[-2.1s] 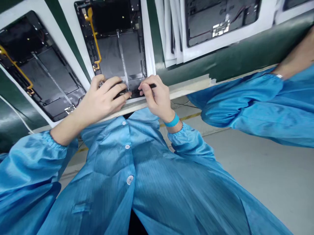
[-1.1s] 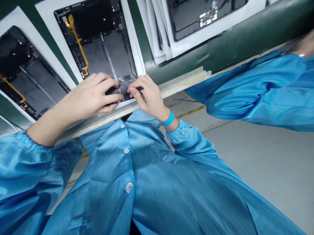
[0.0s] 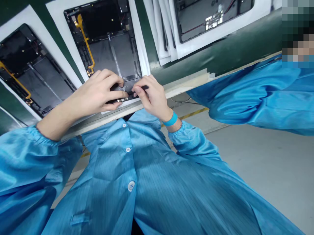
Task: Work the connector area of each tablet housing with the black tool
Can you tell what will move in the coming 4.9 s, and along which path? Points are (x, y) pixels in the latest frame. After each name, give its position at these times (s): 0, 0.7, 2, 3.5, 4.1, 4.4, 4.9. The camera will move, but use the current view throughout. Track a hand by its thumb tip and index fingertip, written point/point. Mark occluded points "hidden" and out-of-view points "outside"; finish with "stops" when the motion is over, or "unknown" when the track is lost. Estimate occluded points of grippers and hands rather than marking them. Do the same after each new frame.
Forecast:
thin black tool: (140, 89) (141, 89) (145, 79) (165, 73) (163, 70) (159, 74) (156, 85)
black tablet housing with white sheet: (105, 47) (105, 47) (105, 47) (105, 47) (105, 47) (112, 61) (113, 65)
left hand: (121, 100)/(128, 98) (122, 103)/(126, 96) (122, 103)/(130, 95) (78, 71)/(75, 52) (68, 44)/(70, 51) (83, 45)/(80, 52) (98, 49)/(88, 50)
right hand: (136, 89)/(132, 94) (137, 89)/(133, 93) (144, 71)/(139, 84) (173, 57)/(156, 78) (171, 51)/(157, 75) (169, 52)/(158, 75) (159, 63)/(151, 85)

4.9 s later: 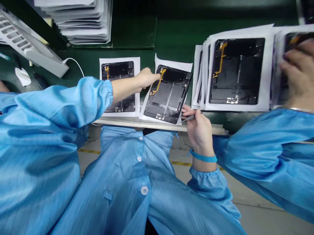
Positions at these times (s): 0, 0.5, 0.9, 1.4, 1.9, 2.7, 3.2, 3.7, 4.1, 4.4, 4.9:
thin black tool: (189, 118) (179, 111) (145, 99) (139, 103) (136, 105) (155, 106) (214, 122) (216, 124) (233, 127) (236, 126) (166, 130)
black tablet housing with white sheet: (168, 95) (144, 82) (116, 89) (118, 83) stops
black tablet housing with white sheet: (236, 71) (236, 71) (236, 71) (236, 71) (236, 71) (236, 71) (236, 71) (240, 69) (234, 79) (230, 79) (171, 92)
left hand: (159, 81)/(153, 79) (131, 70)/(129, 64) (106, 82)/(98, 72) (125, 115)/(123, 115) (128, 115)/(129, 109) (125, 111)/(129, 111) (212, 33)/(217, 29) (209, 37)/(216, 30) (200, 56)/(195, 57) (209, 54)/(195, 59) (171, 57)/(152, 66)
right hand: (199, 107)/(185, 116) (186, 100)/(173, 110) (145, 92)/(138, 103) (137, 99)/(134, 105) (134, 101)/(134, 107) (157, 99)/(148, 109) (228, 116)/(201, 122) (230, 117)/(205, 123) (256, 122)/(231, 121) (268, 109)/(235, 107) (179, 121)/(161, 118)

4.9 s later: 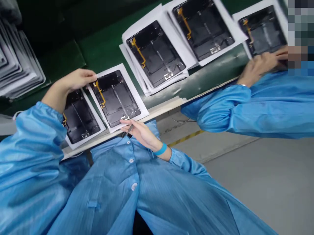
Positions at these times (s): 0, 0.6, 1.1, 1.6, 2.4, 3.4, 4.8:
thin black tool: (129, 131) (139, 104) (131, 103) (137, 105) (135, 105) (135, 101) (134, 110)
left hand: (101, 71)/(96, 83) (116, 125)/(115, 121) (128, 119)/(128, 115) (128, 119)/(130, 115) (128, 119)/(129, 113) (126, 119)/(128, 117) (124, 123)/(128, 116)
right hand: (131, 118)/(121, 123) (136, 101)/(134, 108) (128, 101)/(131, 107) (135, 103)/(134, 109) (133, 102)/(132, 109) (129, 98)/(133, 105) (131, 108)/(130, 113)

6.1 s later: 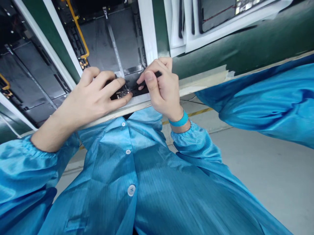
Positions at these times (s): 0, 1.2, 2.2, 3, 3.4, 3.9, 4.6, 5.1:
left hand: (117, 96)/(129, 95) (123, 96)/(130, 94) (123, 96)/(133, 94) (123, 97)/(130, 94) (121, 98)/(130, 92) (121, 99)/(134, 93) (122, 97)/(132, 96) (124, 99)/(135, 90)
right hand: (146, 72)/(135, 86) (141, 77)/(133, 87) (143, 76)/(135, 87) (144, 76)/(136, 88) (142, 76)/(133, 85) (142, 78)/(134, 89) (137, 78)/(133, 88) (146, 66)/(139, 79)

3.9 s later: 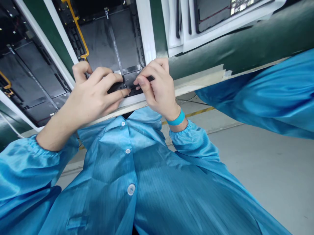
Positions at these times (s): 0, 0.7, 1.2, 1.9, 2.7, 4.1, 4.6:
thin black tool: (143, 82) (142, 81) (148, 73) (152, 71) (152, 73) (146, 78) (150, 74)
left hand: (120, 98)/(133, 92) (121, 96)/(131, 95) (123, 98)/(134, 90) (124, 98)/(140, 84) (129, 93)/(135, 84) (126, 101)/(134, 89) (125, 100)/(133, 91)
right hand: (140, 76)/(133, 88) (135, 77)/(132, 87) (144, 65)/(137, 78) (151, 63)/(138, 77) (147, 69)/(137, 79) (142, 77)/(137, 85) (149, 68)/(139, 80)

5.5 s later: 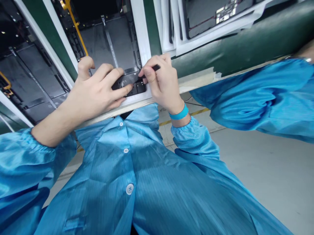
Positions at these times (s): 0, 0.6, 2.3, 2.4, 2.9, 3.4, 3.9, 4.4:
thin black tool: (149, 73) (152, 71) (107, 84) (115, 88) (181, 86) (210, 82) (237, 63) (207, 87)
black tablet housing with white sheet: (101, 35) (101, 35) hidden outside (26, 91) stops
black tablet housing with white sheet: (218, 12) (218, 12) (218, 12) (218, 12) (218, 12) outside outside outside
left hand: (121, 98)/(133, 90) (127, 98)/(133, 83) unknown
right hand: (146, 68)/(138, 80) (152, 62)/(139, 76) (102, 66)/(116, 92) (104, 64)/(116, 93) (205, 57)/(171, 88) (246, 55)/(193, 86) (281, 36)/(216, 63) (244, 53)/(187, 68)

